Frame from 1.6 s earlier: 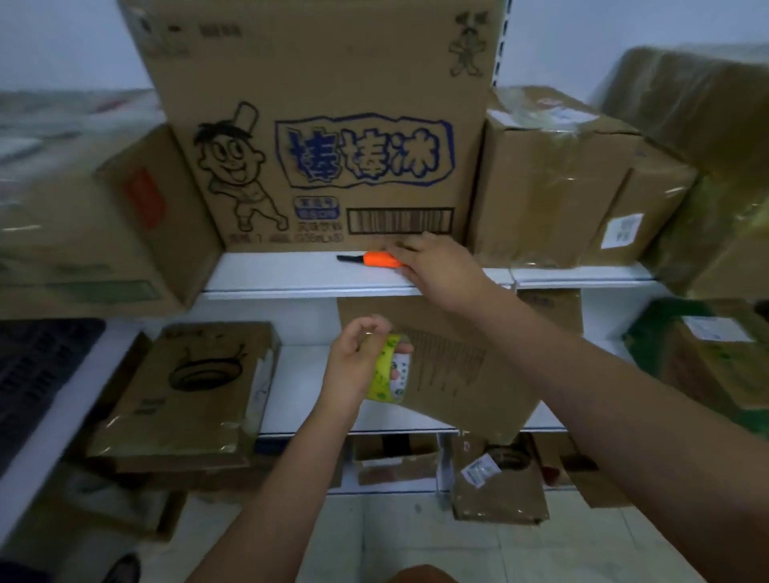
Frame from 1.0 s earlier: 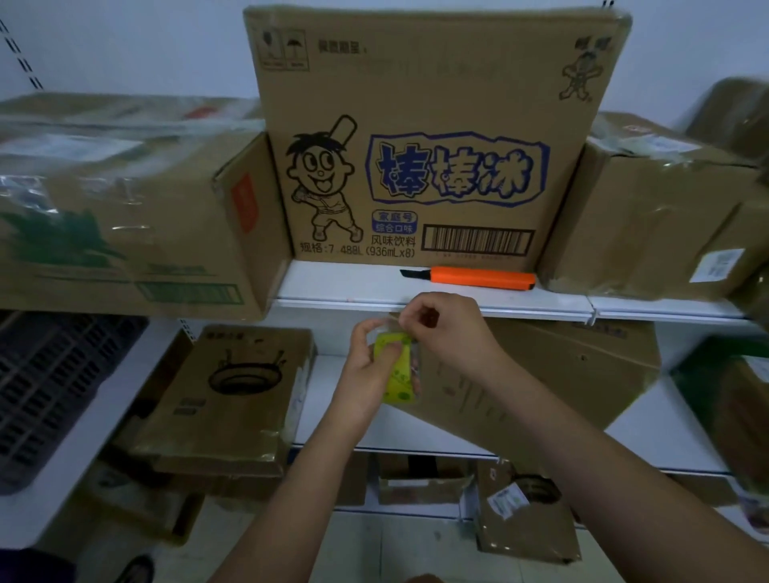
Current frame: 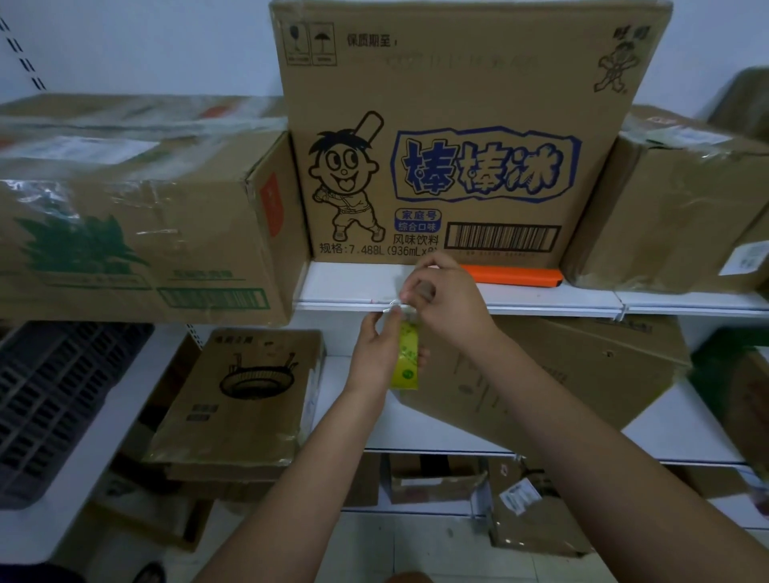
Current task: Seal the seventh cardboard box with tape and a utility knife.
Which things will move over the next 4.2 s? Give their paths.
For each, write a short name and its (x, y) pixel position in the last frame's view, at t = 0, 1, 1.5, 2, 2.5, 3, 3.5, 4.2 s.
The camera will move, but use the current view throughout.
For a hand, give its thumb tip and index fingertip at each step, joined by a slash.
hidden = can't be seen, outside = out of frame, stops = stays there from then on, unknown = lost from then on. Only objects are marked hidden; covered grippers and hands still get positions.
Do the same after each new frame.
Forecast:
yellow-green tape roll: (405, 355) (393, 336) stops
noodle carton with yellow, blue and green print: (553, 379) (534, 367) (561, 374) (592, 377) (586, 379) (599, 388) (593, 414) (553, 417)
left hand: (395, 307)/(395, 315) (428, 341)/(398, 347) unknown
right hand: (405, 295)/(403, 285) (686, 367)/(684, 342) (702, 383)/(696, 355) (737, 363)/(756, 333) (656, 338)/(664, 341) (643, 349)/(675, 329) (630, 362)/(656, 337) (590, 350)/(576, 324)

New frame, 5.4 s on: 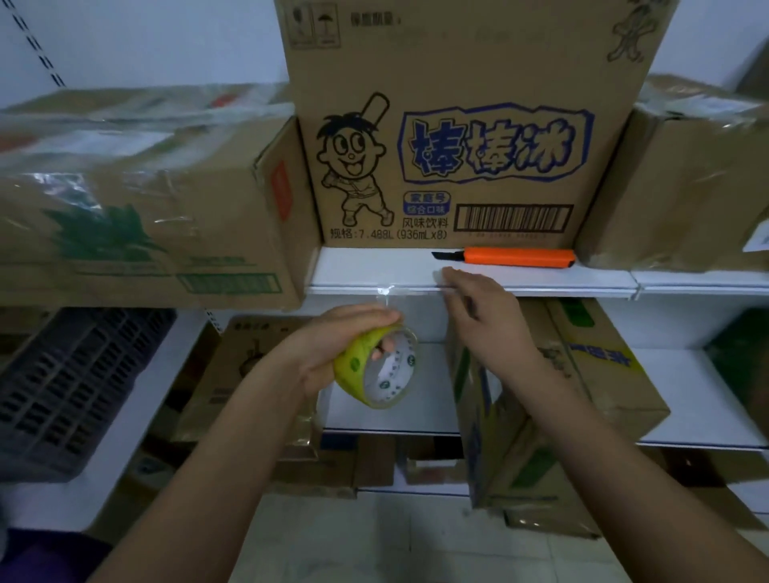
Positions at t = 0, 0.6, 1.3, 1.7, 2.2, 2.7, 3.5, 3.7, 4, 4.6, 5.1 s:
orange utility knife: (509, 257) (509, 257) (509, 257) (509, 257) (509, 257) (509, 257) (509, 257) (509, 257) (509, 257) (501, 253) (679, 407)
yellow-green tape roll: (376, 364) (484, 393) (487, 404) (486, 405) (498, 411) (510, 417) (537, 424) (505, 410) (504, 407) (496, 427) (602, 465)
noodle carton with yellow, blue and green print: (555, 403) (555, 403) (555, 403) (555, 403) (571, 396) (571, 389) (587, 390) (576, 387) (565, 394) (539, 402) (548, 373)
left hand: (399, 317)/(404, 326) (524, 393)/(515, 317) (537, 416)/(537, 368) (547, 426)/(539, 362) (561, 417)/(562, 368) (573, 422)/(578, 372) (581, 442)/(558, 403) (549, 424)/(519, 415) (538, 424)/(513, 417) (529, 410)/(495, 430) (644, 480)/(626, 444)
right hand: (445, 292)/(444, 267) (538, 377)/(546, 387) (679, 405)/(676, 408) (653, 396)/(658, 389) (600, 375)/(593, 342) (674, 381)/(647, 356) (633, 402)/(611, 368) (599, 400)/(586, 369) (550, 389)/(560, 344) (505, 266)/(516, 241) (637, 419)/(666, 406)

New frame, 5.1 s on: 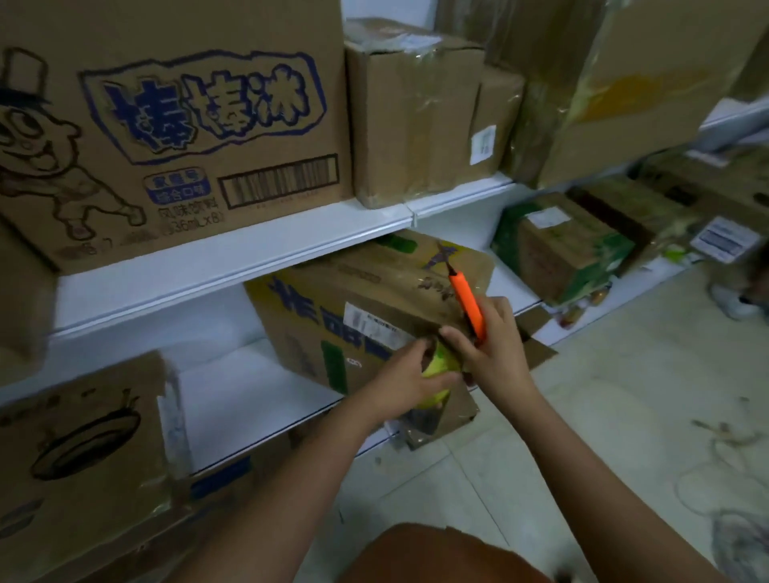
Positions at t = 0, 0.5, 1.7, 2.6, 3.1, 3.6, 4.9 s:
orange utility knife: (465, 301) (464, 260) (499, 291) (458, 248) (358, 201) (316, 215) (316, 215)
yellow-green tape roll: (439, 370) (435, 321) (402, 333) (371, 324) (334, 311) (251, 323) (213, 355)
noodle carton with yellow, blue and green print: (373, 315) (365, 298) (364, 296) (348, 305) (356, 314) stops
left hand: (461, 368)/(446, 346) (450, 305)/(431, 295) (416, 305)/(418, 313) (381, 290)/(387, 298) (341, 268)/(351, 275) (253, 275)/(262, 277) (218, 295)/(223, 307)
right hand: (444, 323)/(461, 303) (449, 275)/(450, 263) (488, 302)/(501, 312) (438, 268)/(451, 282) (365, 214)/(371, 195) (232, 247)/(234, 246) (210, 274)/(195, 288)

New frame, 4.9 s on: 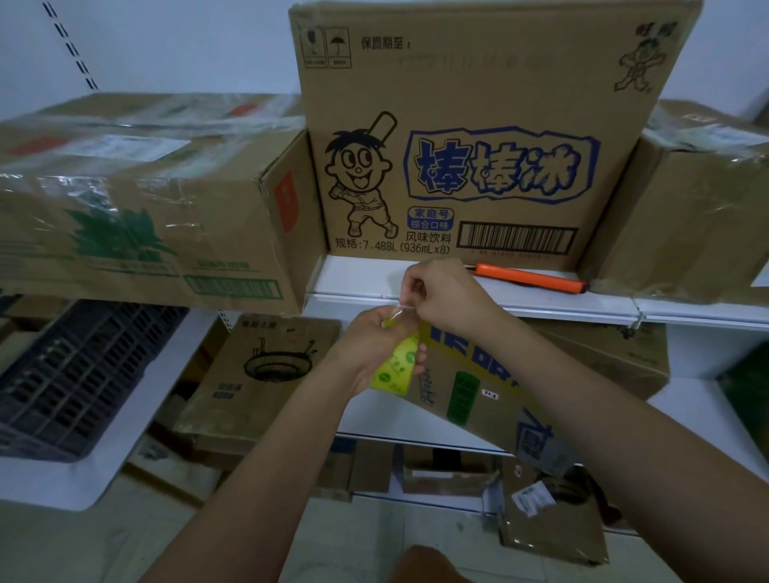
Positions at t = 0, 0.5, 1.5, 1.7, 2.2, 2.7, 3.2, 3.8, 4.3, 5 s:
yellow-green tape roll: (395, 361) (403, 367) (400, 345) stops
noodle carton with yellow, blue and green print: (523, 385) (523, 385) (502, 371) (509, 373) (528, 377) (584, 394) (583, 394) (587, 382) (635, 408) (571, 464)
left hand: (420, 316)/(419, 326) (415, 311)/(413, 332) (406, 375)/(398, 378) (470, 396)/(448, 401) (446, 314)/(402, 330) (502, 346)/(460, 350) (507, 328)/(489, 347) (506, 342)/(505, 351) (573, 356)/(569, 351) (545, 381)/(523, 361)
right hand: (419, 295)/(405, 301) (405, 288)/(408, 281) (642, 358)/(665, 340) (654, 365)/(651, 340) (709, 400)/(703, 369) outside outside outside outside outside

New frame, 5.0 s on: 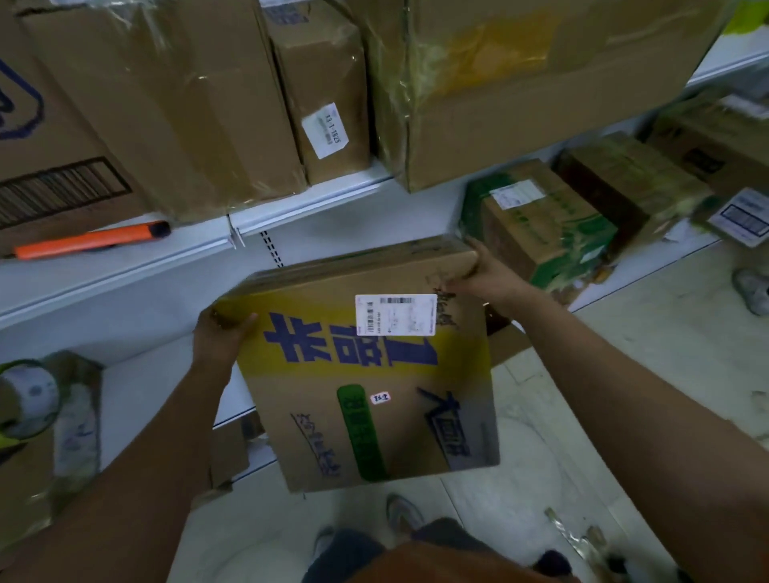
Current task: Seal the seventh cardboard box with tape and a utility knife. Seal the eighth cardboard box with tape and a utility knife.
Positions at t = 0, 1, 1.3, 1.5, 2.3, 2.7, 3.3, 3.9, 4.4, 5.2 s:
noodle carton with yellow, blue and green print: (364, 361) (370, 352) (399, 310) (421, 301) (456, 283) stops
slim brown box with black fan drawing: (42, 463) (42, 463) (42, 463) (42, 463) (42, 463) (42, 463) outside outside (26, 501) (227, 399)
left hand: (259, 320)/(240, 308) (273, 301)/(269, 323) (342, 327)/(325, 327) (360, 320)/(345, 320) (214, 472)/(213, 458) outside outside outside outside (161, 436)/(115, 419)
right hand: (438, 290)/(462, 242) (481, 330)/(464, 366) (508, 317)/(521, 322) (527, 306)/(545, 310) (129, 395)/(110, 383) outside (59, 512)/(32, 473) outside/(13, 457) (45, 525)/(91, 461) (310, 413)/(310, 343)

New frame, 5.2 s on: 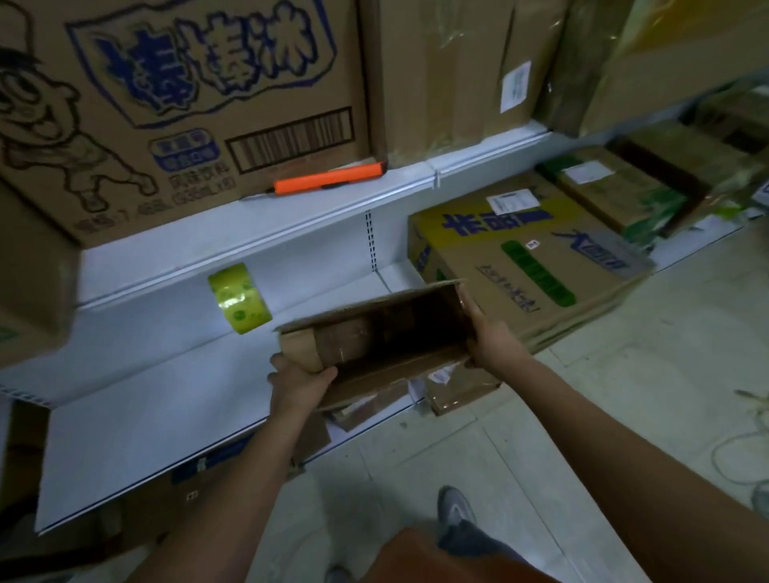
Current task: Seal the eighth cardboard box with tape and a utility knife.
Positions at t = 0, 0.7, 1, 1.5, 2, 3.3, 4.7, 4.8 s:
slim brown box with black fan drawing: (375, 343) (379, 308) (382, 314) (384, 313) (386, 310) (375, 301) (397, 279) (396, 288)
left hand: (335, 368)/(285, 358) (333, 339)/(290, 321) (334, 352)/(328, 338) (315, 336)/(292, 331) (327, 314)/(285, 323) (366, 326)/(342, 279) (385, 309)/(344, 330) (397, 314)/(368, 340)
right hand: (471, 341)/(469, 280) (449, 305)/(444, 266) (454, 309)/(479, 252) (442, 276)/(445, 276) (441, 297)/(446, 284) (443, 311)/(420, 264) (402, 264)/(439, 246) (386, 278)/(410, 259)

